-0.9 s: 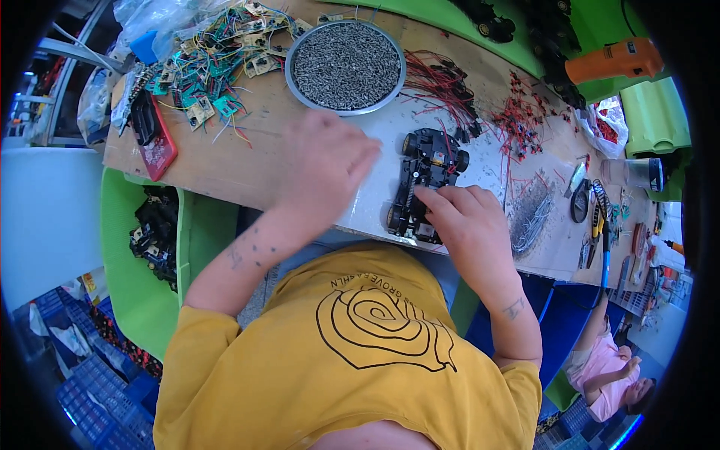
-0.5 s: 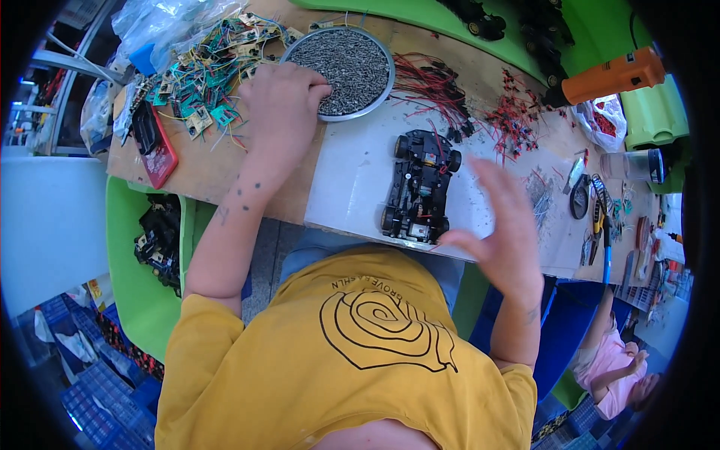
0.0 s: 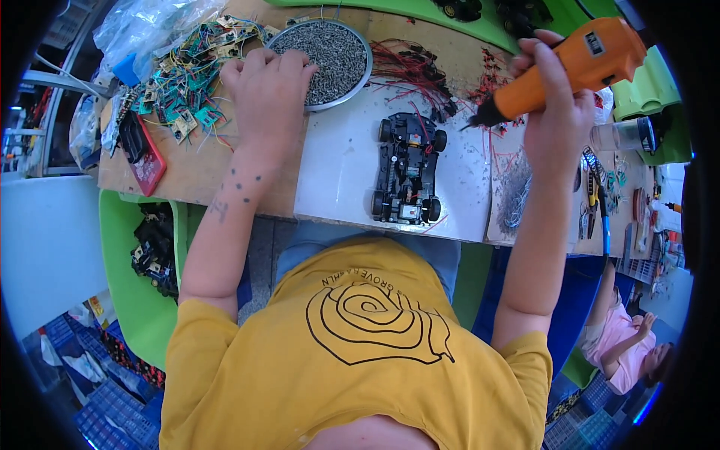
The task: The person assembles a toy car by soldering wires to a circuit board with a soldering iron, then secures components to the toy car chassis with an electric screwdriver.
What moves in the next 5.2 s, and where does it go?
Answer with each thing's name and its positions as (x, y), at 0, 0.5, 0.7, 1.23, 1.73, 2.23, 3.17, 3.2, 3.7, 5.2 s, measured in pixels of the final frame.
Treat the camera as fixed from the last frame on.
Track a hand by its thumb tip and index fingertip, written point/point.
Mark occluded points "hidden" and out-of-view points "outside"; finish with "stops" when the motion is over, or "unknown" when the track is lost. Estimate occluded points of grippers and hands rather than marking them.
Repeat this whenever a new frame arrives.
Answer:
orange electric screwdriver: (559, 73) (563, 131) (565, 143) (564, 153) (555, 157) (547, 162) (556, 211) (555, 212) (548, 202) hidden
blue soldering iron: (604, 209) (604, 209) (604, 209) (604, 209) (604, 209) (604, 209) hidden hidden hidden (580, 253)
left hand: (311, 67)/(304, 63) (348, 108)/(346, 100) (400, 179)/(399, 174) (399, 181)/(402, 176) (382, 150)/(381, 138) (404, 221)/(405, 210) (413, 222)/(402, 210) (414, 222)/(402, 210) (415, 231)/(401, 197) (434, 141)/(438, 135)
right hand: (546, 53)/(540, 34) (566, 120)/(533, 89) (574, 143)/(526, 96) (567, 158)/(515, 103) (522, 143)/(511, 114) (516, 152)/(503, 123) (564, 222)/(523, 158) (563, 223)/(523, 158) (538, 207)/(509, 154) (574, 245)/(588, 238)

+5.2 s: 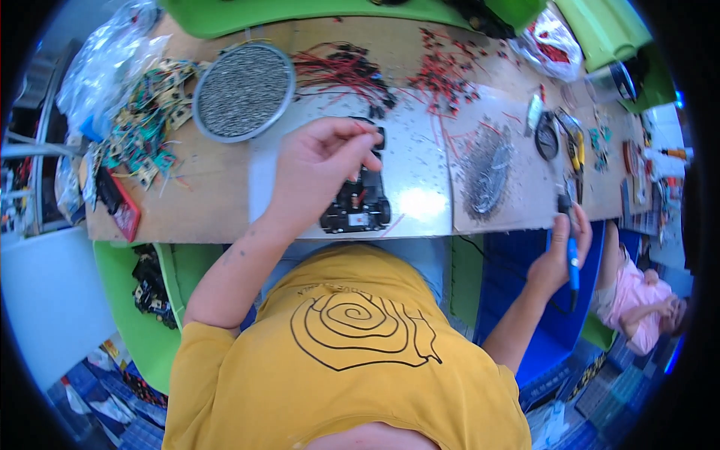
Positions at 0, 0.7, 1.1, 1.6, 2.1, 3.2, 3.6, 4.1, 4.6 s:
blue soldering iron: (567, 225) (514, 237) (480, 229) (439, 239) (446, 232) (427, 166) (393, 167) (416, 145) (470, 164)
small green circuit board: (162, 161) (162, 161) (162, 161) (162, 161) (162, 161) (169, 160) (215, 148) (354, 163) (420, 179)
left hand: (366, 141)/(371, 134) (335, 179)/(340, 172) (350, 196)/(345, 190) (345, 211)/(340, 204) (347, 209)/(342, 202) (161, 162)/(152, 173) (217, 174)/(209, 175) (308, 194)/(307, 182) (316, 209)/(329, 201)
right hand: (559, 216)/(574, 206) (507, 232)/(515, 222) (470, 236)/(483, 214) (427, 245)/(435, 225) (435, 240)/(443, 215) (411, 184)/(416, 159) (373, 189)/(370, 167) (383, 172)/(398, 132) (443, 184)/(459, 156)

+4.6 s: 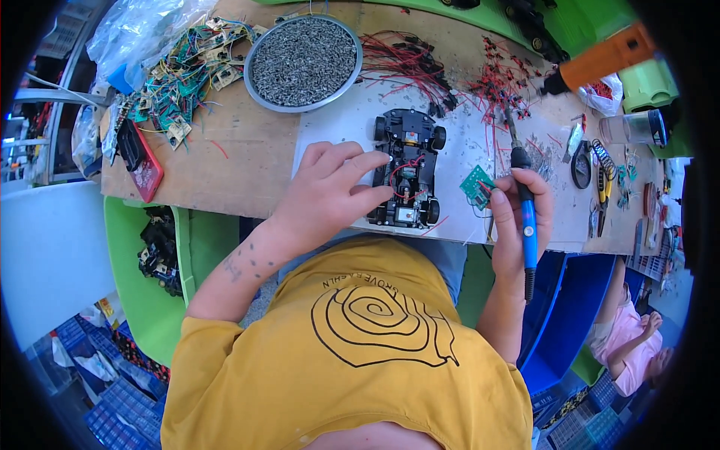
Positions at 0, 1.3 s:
blue soldering iron: (523, 180) (489, 248)
small green circuit board: (478, 186) (435, 182)
left hand: (363, 196)/(380, 190) (412, 191)/(404, 190)
right hand: (493, 194)/(513, 170) (462, 260)/(491, 229)

